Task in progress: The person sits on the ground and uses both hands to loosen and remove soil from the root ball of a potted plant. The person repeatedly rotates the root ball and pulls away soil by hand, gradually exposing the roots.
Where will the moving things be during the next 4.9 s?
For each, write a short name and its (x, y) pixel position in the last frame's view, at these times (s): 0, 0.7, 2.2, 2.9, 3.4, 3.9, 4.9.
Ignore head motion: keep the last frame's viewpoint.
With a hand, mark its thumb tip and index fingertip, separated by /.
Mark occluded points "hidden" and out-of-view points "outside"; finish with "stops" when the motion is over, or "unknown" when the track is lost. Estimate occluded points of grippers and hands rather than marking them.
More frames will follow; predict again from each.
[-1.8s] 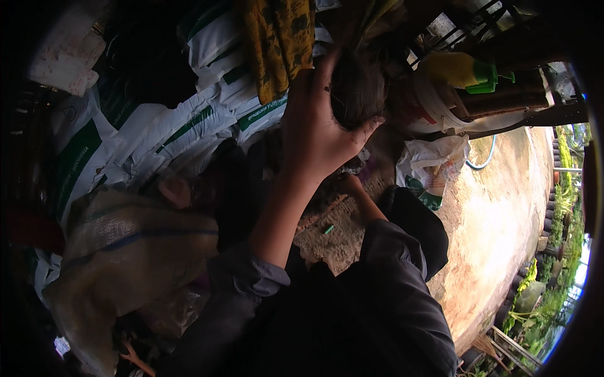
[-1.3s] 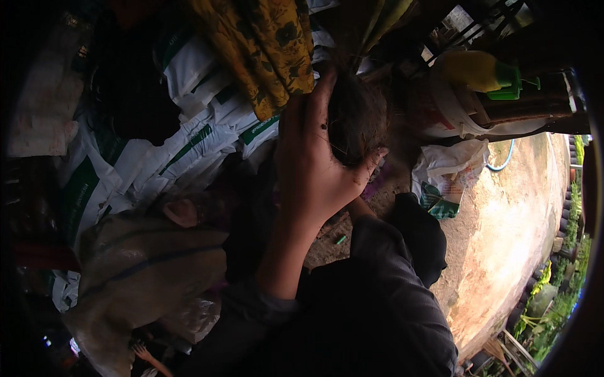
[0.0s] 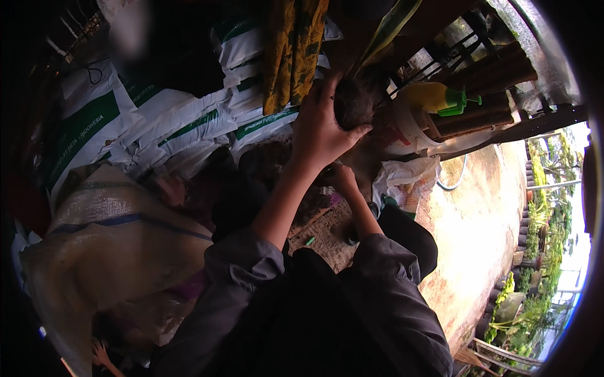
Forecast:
snake plant with brown root ball: (352, 102) (352, 127) (407, 173) (406, 168) (398, 169) (378, 163) (389, 178)
left hand: (367, 128)/(344, 72) (370, 150)/(358, 108) (406, 202)/(408, 150) (409, 192)/(407, 140) (396, 190)/(399, 142) (380, 188)/(378, 138) (388, 196)/(394, 151)
right hand: (325, 179)/(328, 168) (364, 159)/(362, 148) (429, 172)/(436, 161) (417, 195)/(437, 160) (398, 193)/(413, 160) (376, 196)/(392, 161) (399, 189)/(406, 164)

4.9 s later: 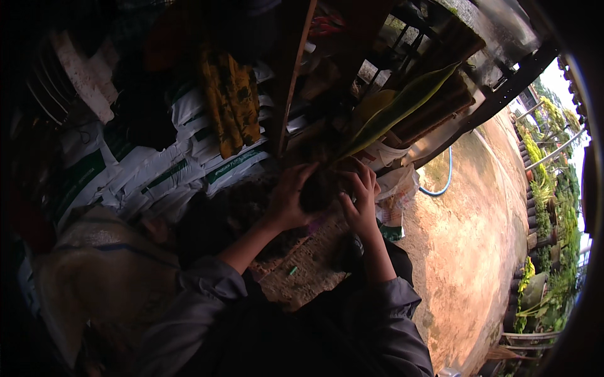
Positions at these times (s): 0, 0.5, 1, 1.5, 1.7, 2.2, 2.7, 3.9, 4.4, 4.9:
snake plant with brown root ball: (321, 188) (314, 172) (312, 167) (314, 167) (314, 165) (319, 170) (324, 180) (316, 174) (318, 176) (312, 164)
left hand: (327, 205)/(315, 161) (324, 192)/(303, 148) (325, 189)/(304, 143) (327, 190)/(307, 143) (325, 185)/(305, 140) (325, 188)/(312, 147) (328, 201)/(319, 157) (325, 194)/(308, 148) (329, 198)/(313, 149) (322, 180)/(300, 131)
right hand: (332, 196)/(337, 171) (334, 191)/(343, 161) (327, 195)/(336, 161) (320, 194)/(328, 162) (318, 193)/(330, 160) (323, 192)/(333, 163) (338, 191)/(337, 166) (330, 203)/(340, 161) (327, 202)/(334, 170) (335, 185)/(330, 172)

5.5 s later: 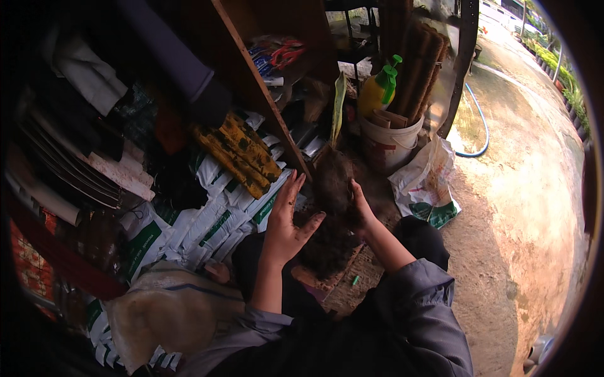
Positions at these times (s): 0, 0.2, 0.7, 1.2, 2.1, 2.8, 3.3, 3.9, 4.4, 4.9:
snake plant with brown root ball: (333, 183) (342, 179) (349, 170) (348, 172) (334, 174) (332, 180) (319, 180) (317, 188) (326, 190) (342, 168)
left hand: (326, 218)/(297, 170) (346, 228)/(327, 173) (361, 208)/(348, 158) (353, 203)/(343, 158) (335, 196)/(322, 155) (309, 203)/(299, 171) (323, 205)/(306, 168) (316, 200)/(306, 170) (325, 202)/(303, 170) (345, 202)/(319, 166)
right hand: (350, 178)/(326, 182) (358, 171)/(332, 172) (366, 166)/(337, 164) (360, 172)/(338, 163) (343, 175)/(336, 164) (343, 187)/(340, 169) (333, 194)/(340, 172) (320, 192)/(332, 174) (331, 192)/(343, 183) (354, 170)/(361, 164)

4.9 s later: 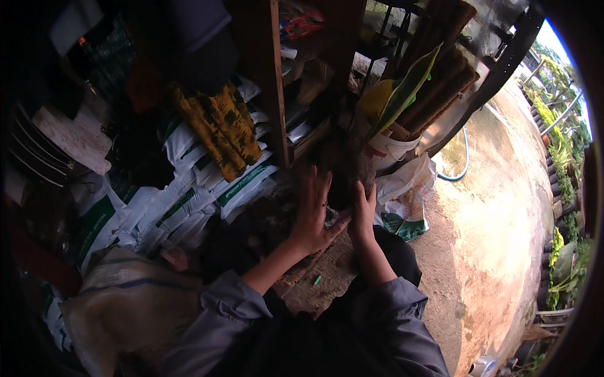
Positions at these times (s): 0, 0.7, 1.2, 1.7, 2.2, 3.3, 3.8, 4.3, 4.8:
snake plant with brown root ball: (347, 177) (310, 176) (322, 197) (320, 206) (320, 228) (286, 182) (282, 163) (282, 158) (280, 158)
left hand: (349, 220)/(327, 172) (329, 209)/(293, 158) (337, 226)/(316, 175) (336, 236)/(315, 185) (285, 223)/(339, 208) (262, 160)/(291, 157) (257, 142)/(278, 138) (253, 138)/(272, 134) (254, 136)/(274, 137)
right hand: (357, 182)/(361, 173) (338, 234)/(358, 179) (336, 220)/(347, 174) (338, 225)/(346, 184) (355, 257)/(368, 224) (308, 242)/(314, 231) (323, 262)/(329, 252) (310, 243)/(310, 232) (305, 242)/(306, 233)

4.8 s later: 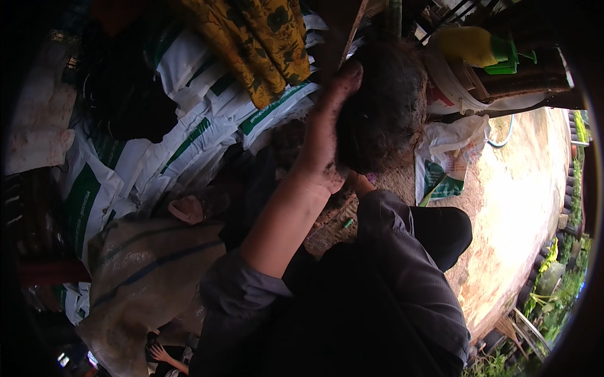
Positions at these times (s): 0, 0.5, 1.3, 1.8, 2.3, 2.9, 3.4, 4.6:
snake plant with brown root ball: (381, 107) (375, 111) (385, 113) (376, 124) (381, 149) (411, 176) (404, 178) (385, 197)
left hand: (343, 60)/(366, 63) (337, 69)/(361, 70) (356, 71)/(384, 66) (340, 83)/(383, 84) (349, 112)/(394, 107) (392, 137)/(427, 136) (387, 144)/(419, 144) (360, 166)/(397, 165)
right hand: (339, 175)/(341, 163) (333, 176)/(335, 169) (352, 168)/(350, 157) (356, 164)/(361, 148) (398, 166)/(406, 148) (427, 200)/(444, 173) (413, 206)/(447, 174) (390, 242)/(397, 219)

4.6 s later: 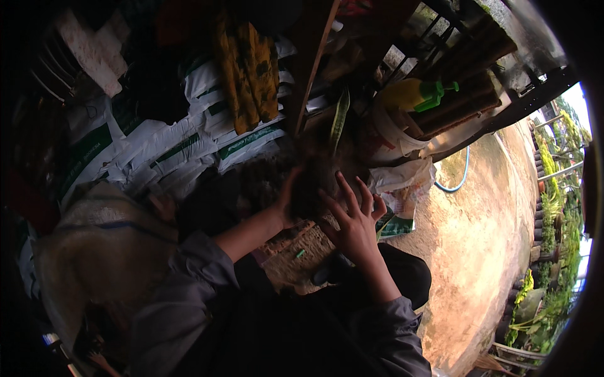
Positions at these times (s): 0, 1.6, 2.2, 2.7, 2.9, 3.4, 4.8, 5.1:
snake plant with brown root ball: (317, 187) (321, 183) (321, 180) (322, 182) (323, 184) (324, 186) stops
left hand: (300, 166)/(329, 169) (307, 161)/(330, 165) (305, 157)/(333, 161) (305, 159)/(334, 164) (307, 160)/(335, 164) (316, 163)/(339, 169) (324, 167)/(339, 173) (325, 168)/(339, 173)
right hand: (323, 224)/(325, 196) (318, 222)/(317, 204) (328, 219)/(328, 194) (328, 218)/(334, 186) (333, 213)/(340, 182) (333, 214)/(339, 184) (338, 212)/(338, 193) (338, 214)/(340, 189)

